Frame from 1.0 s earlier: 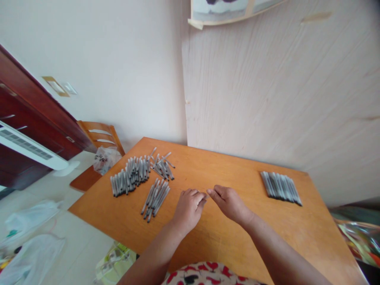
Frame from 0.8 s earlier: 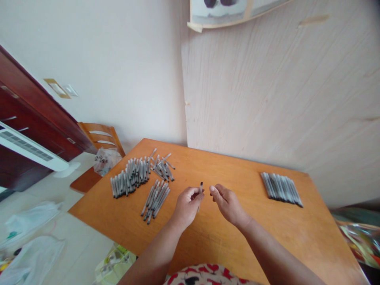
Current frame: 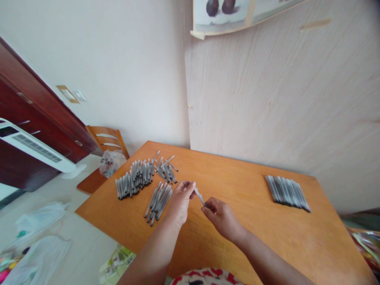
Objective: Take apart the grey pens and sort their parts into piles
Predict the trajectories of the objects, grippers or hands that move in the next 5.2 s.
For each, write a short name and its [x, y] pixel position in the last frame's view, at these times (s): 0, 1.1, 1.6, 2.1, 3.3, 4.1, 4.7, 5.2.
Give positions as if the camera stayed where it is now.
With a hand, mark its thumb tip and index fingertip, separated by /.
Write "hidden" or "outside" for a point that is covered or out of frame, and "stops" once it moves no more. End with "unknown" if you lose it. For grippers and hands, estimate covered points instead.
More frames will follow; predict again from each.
grey pen: [198, 195] [198, 196] [197, 194] [198, 194] [197, 195] [196, 195] [184, 196] [181, 192]
left hand: [194, 183]/[193, 187] [192, 185]/[192, 187] [190, 185]/[190, 184] [189, 185]/[190, 183] [189, 187]/[188, 184] [189, 185]/[189, 184] [185, 191]/[184, 193] [180, 188]/[179, 190]
right hand: [205, 209]/[207, 213] [204, 207]/[205, 212] [207, 203]/[207, 211] [206, 204]/[207, 211] [206, 206]/[206, 213] [204, 207]/[205, 213] [211, 197]/[210, 199] [200, 198]/[200, 198]

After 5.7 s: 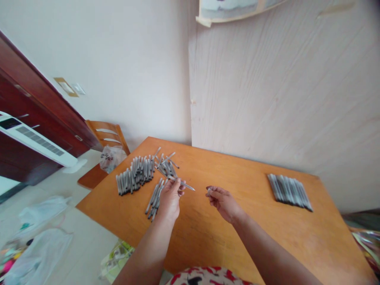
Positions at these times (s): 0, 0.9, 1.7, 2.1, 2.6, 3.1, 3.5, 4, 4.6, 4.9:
grey pen: [183, 184] [191, 183] [193, 183] [193, 182] [196, 183] [198, 187] [199, 188] [210, 183] [250, 183] [275, 185]
translucent pen cap: [208, 192] [209, 189] [209, 188] [209, 188] [212, 190] [190, 181] [190, 176] [203, 169] [254, 168] [281, 172]
left hand: [182, 179]/[180, 182] [190, 179]/[188, 181] [194, 180]/[192, 181] [195, 180]/[193, 182] [194, 180]/[192, 181] [201, 192]/[207, 184] [201, 196]/[208, 185] [196, 195]/[195, 182] [202, 205]/[202, 196] [203, 207]/[201, 198]
right hand: [210, 192]/[208, 191] [212, 191]/[213, 191] [213, 189]/[212, 190] [213, 189]/[213, 190] [220, 193]/[220, 193] [217, 194]/[215, 200] [212, 199]/[213, 206] [221, 196]/[221, 201] [258, 198]/[255, 202] [281, 201]/[278, 203]

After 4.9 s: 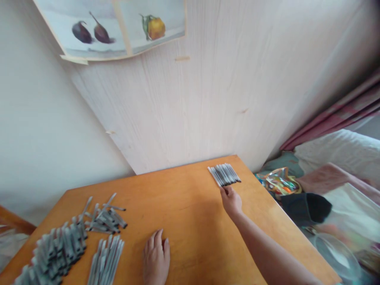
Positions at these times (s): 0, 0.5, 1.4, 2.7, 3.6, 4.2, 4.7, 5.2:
small bunch of grey pens: [106, 261] [106, 261] [106, 261] [106, 261] [107, 265] [117, 270] [135, 243] [132, 239]
left hand: [166, 241]/[162, 231] [166, 241]/[162, 231] [166, 241]/[163, 231] [167, 242]/[165, 233] [122, 266]/[108, 256] [126, 281]/[124, 263] [145, 251]/[141, 236] [142, 240]/[135, 227]
right hand: [222, 189]/[222, 191] [226, 183]/[227, 187] [226, 185]/[228, 187] [212, 205]/[211, 206] [202, 219]/[204, 219] stops

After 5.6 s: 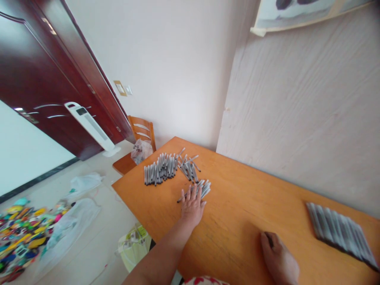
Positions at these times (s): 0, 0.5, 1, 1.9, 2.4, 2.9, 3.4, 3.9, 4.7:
left hand: [204, 203]/[202, 188] [199, 210]/[197, 196] [203, 219]/[201, 203] [237, 231]/[239, 214] [239, 228]/[243, 216] [231, 224]/[236, 217] [229, 223]/[234, 216] [232, 224]/[235, 218] [238, 232]/[240, 227]
right hand: [264, 236]/[264, 239] [264, 236]/[264, 239] [264, 236]/[263, 238] [263, 237]/[262, 238] [264, 237]/[262, 238] [262, 240]/[259, 240] [261, 244]/[258, 246] [262, 246]/[257, 247] [260, 246]/[258, 241]

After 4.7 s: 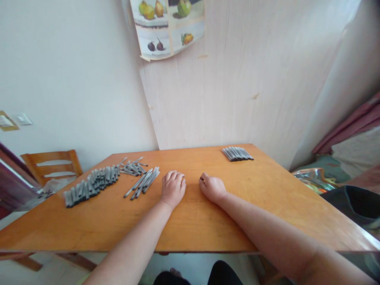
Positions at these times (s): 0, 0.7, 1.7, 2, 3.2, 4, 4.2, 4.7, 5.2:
grey pen: hidden hidden hidden hidden hidden hidden hidden [174, 172] [183, 178]
translucent pen cap: hidden hidden hidden hidden hidden hidden hidden [183, 168] [192, 177]
left hand: [184, 182]/[185, 178] [184, 183]/[183, 184] [183, 184]/[182, 184] [183, 184]/[182, 184] [157, 172]/[154, 168] [150, 179]/[149, 179] [149, 179]/[149, 178] [171, 175]/[172, 175] [182, 181]/[184, 179]
right hand: [201, 181]/[202, 182] [200, 183]/[201, 179] [199, 186]/[200, 182] [199, 187]/[198, 182] [196, 179]/[197, 176] [196, 179]/[197, 177] [196, 179]/[197, 177] [196, 175]/[195, 170] [193, 178]/[191, 178]

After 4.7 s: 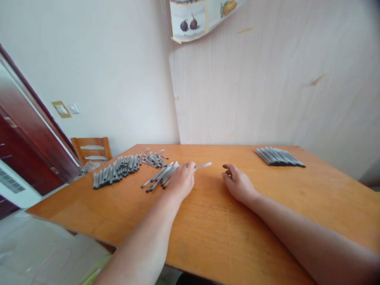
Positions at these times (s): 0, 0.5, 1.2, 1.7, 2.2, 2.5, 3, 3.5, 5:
grey pen: [197, 168] [209, 177] [209, 180] [208, 181] [200, 176] [196, 175] [195, 172] [192, 167] [201, 168]
translucent pen cap: [208, 164] [219, 177] hidden hidden hidden hidden [229, 176] [213, 188] [212, 190]
left hand: [194, 170]/[195, 170] [207, 179]/[209, 177] [210, 182]/[211, 183] [210, 184]/[214, 183] [203, 177]/[207, 174] [200, 175]/[204, 174] [198, 174]/[200, 176] [196, 169]/[198, 170] [200, 166]/[200, 165]
right hand: [224, 175]/[223, 168] [221, 177]/[218, 177] [218, 182]/[214, 182] [217, 184]/[215, 184] [225, 175]/[223, 177] [231, 172]/[231, 171] [229, 175]/[230, 178] [216, 189]/[214, 189] [214, 182]/[216, 187]

